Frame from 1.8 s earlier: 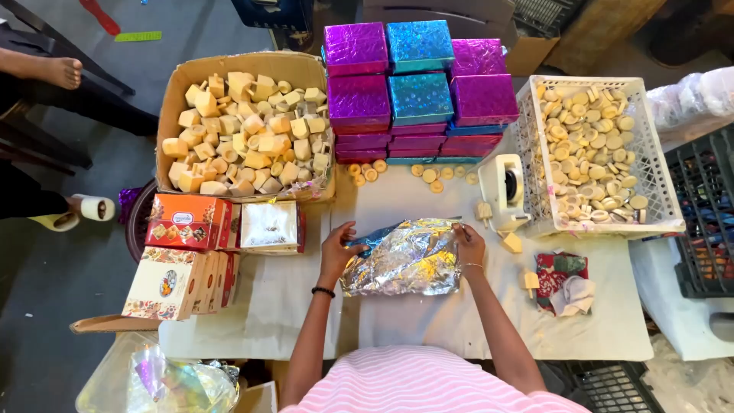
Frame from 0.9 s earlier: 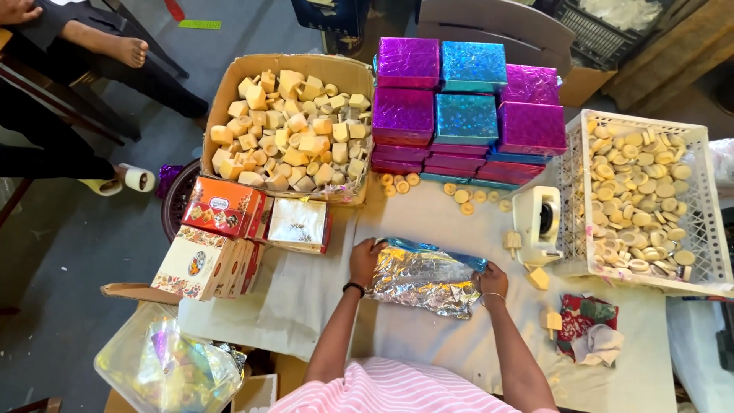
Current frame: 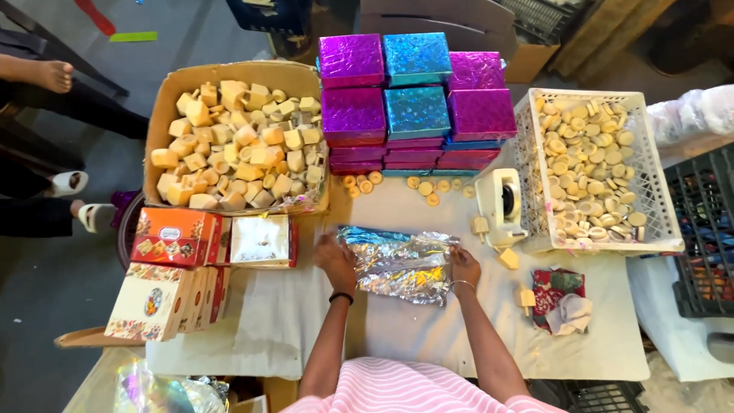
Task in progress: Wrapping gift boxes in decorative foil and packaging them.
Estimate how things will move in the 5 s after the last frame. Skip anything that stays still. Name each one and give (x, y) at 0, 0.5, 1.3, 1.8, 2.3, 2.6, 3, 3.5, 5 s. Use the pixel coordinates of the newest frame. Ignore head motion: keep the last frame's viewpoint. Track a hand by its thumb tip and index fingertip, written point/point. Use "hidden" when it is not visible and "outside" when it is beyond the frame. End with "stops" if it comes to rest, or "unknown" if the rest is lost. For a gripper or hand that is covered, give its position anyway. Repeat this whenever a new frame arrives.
blue and silver foil sheet: (398, 264) (401, 265) (399, 263) (397, 262) (400, 257) (394, 262) (393, 263) (394, 259) (399, 247)
left hand: (348, 243)/(344, 239) (406, 278)/(402, 251) (412, 261)/(407, 234) (411, 260)/(405, 235) (405, 259)/(403, 237) (354, 263)/(348, 242) (377, 326)/(369, 306) (363, 325)/(366, 315) (390, 301)/(379, 283)
right hand: (450, 248)/(454, 250) (420, 259)/(419, 242) (440, 230)/(449, 227) (449, 228)/(452, 228) (415, 263)/(427, 243) (417, 266)/(427, 244) (416, 266)/(426, 245) (418, 263)/(426, 239) (409, 270)/(409, 247)

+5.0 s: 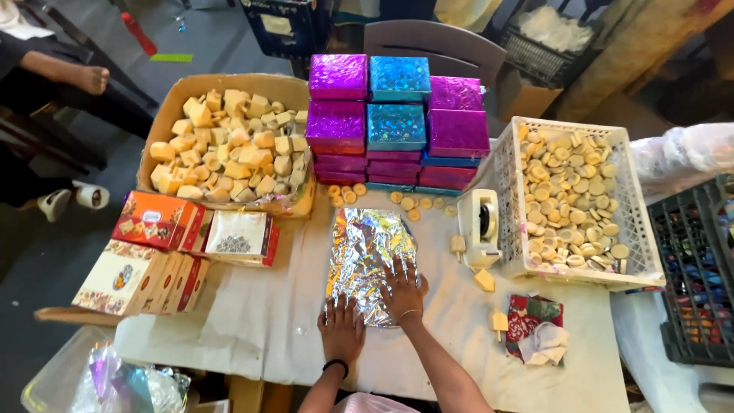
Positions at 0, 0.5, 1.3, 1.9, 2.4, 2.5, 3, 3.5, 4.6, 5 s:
blue and silver foil sheet: (373, 264) (370, 268) (370, 268) (370, 268) (370, 268) (370, 268) (367, 279) (363, 275) (363, 250) (367, 248)
small white cardboard box: (237, 234) (237, 234) (235, 233) (371, 258) (374, 264) (374, 264) (378, 268) stops
left hand: (359, 319)/(350, 300) (359, 315)/(349, 297) (252, 246)/(238, 229) (352, 276)/(351, 268) (355, 283)/(344, 274) (358, 299)/(345, 280) (333, 319)/(323, 296) (322, 324)/(328, 319) (330, 252)/(330, 251) (359, 262)/(355, 237)
right hand: (382, 289)/(386, 266) (382, 286)/(384, 263) (379, 287)/(383, 264) (389, 285)/(403, 262) (388, 292)/(393, 272) (391, 289)/(394, 271) (396, 321)/(422, 303) (406, 321)/(417, 308) (389, 271)/(402, 259) (398, 267)/(404, 262)

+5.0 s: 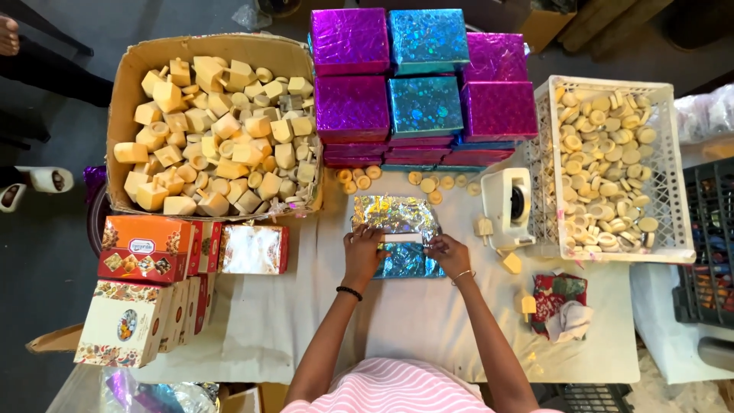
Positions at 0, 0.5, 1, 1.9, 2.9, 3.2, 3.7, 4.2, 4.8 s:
blue and silver foil sheet: (396, 236) (398, 239) (397, 251) (395, 277) (398, 274) stops
left hand: (388, 253)/(382, 226) (383, 244)/(383, 236) (384, 238)/(397, 219) (376, 256)/(381, 251) (369, 272)/(372, 267) (369, 274)/(374, 269) (372, 275)/(374, 273) (374, 275)/(376, 272) (376, 301)/(376, 271)
right hand: (424, 250)/(430, 243) (402, 212)/(401, 196) (406, 240)/(406, 236) (383, 317)/(386, 279) (389, 314)/(387, 277) (389, 313)/(388, 277) (400, 313)/(388, 275) (398, 311)/(387, 273) (421, 300)/(400, 268)

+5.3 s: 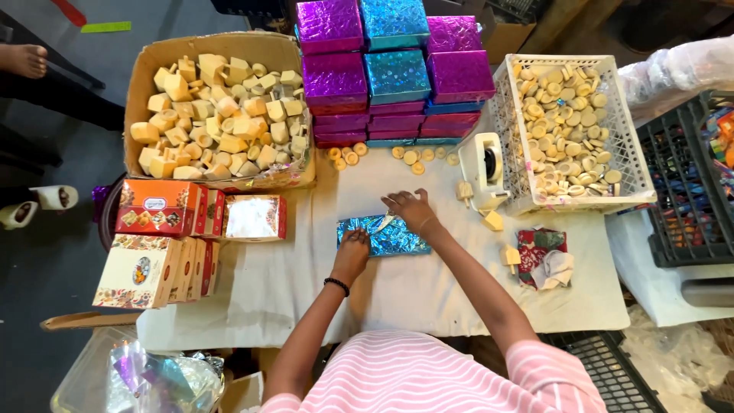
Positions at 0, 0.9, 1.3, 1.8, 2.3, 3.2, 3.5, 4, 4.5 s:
left hand: (360, 249)/(364, 233) (366, 259)/(366, 238) (365, 259)/(364, 236) (369, 260)/(371, 226) (371, 237)/(373, 239) (367, 233)/(368, 236) stops
right hand: (406, 210)/(384, 194) (405, 244)/(406, 225) (402, 229)/(390, 223) (405, 237)/(393, 232) (411, 237)/(392, 233) (483, 190)/(500, 171) (495, 181)/(491, 176) (495, 178)/(491, 179) (494, 183)/(488, 185)

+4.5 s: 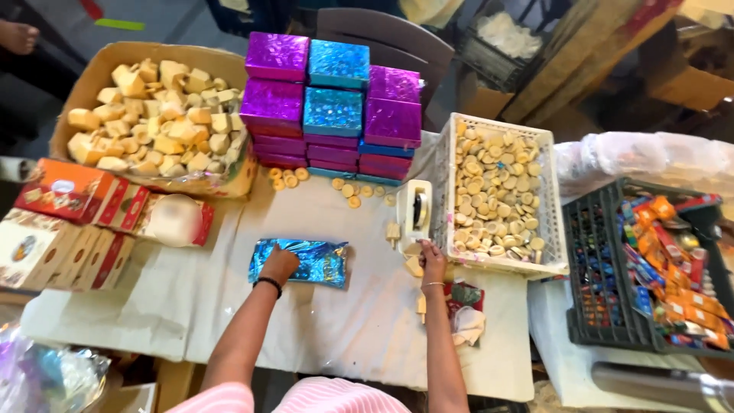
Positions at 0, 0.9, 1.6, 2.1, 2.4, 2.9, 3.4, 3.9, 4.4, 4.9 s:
right hand: (423, 241)/(418, 242) (424, 245)/(419, 245) (423, 242)/(421, 244) (436, 255)/(434, 257) (430, 260)/(431, 261) (340, 282)/(343, 278) (307, 268)/(335, 234) (323, 274)/(336, 257) (336, 172)/(341, 176) (259, 120)/(274, 126)

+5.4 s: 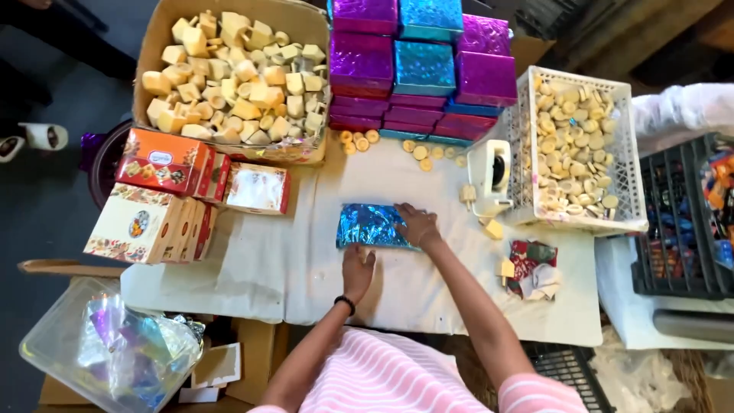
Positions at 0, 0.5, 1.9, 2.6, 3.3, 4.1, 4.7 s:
blue and silver foil sheet: (377, 226) (390, 236) (402, 234) stops
left hand: (374, 252)/(359, 240) (392, 224)/(371, 220) (399, 231)/(393, 210) (400, 220)/(395, 219) (395, 221)/(396, 205) (405, 269)/(421, 247) (407, 267)/(417, 235)
right hand: (395, 225)/(395, 204) (406, 231)/(410, 229) (418, 255)/(433, 207) (412, 225)/(416, 222) (412, 225)/(415, 224) (413, 222)/(418, 220) (428, 215)/(435, 213)

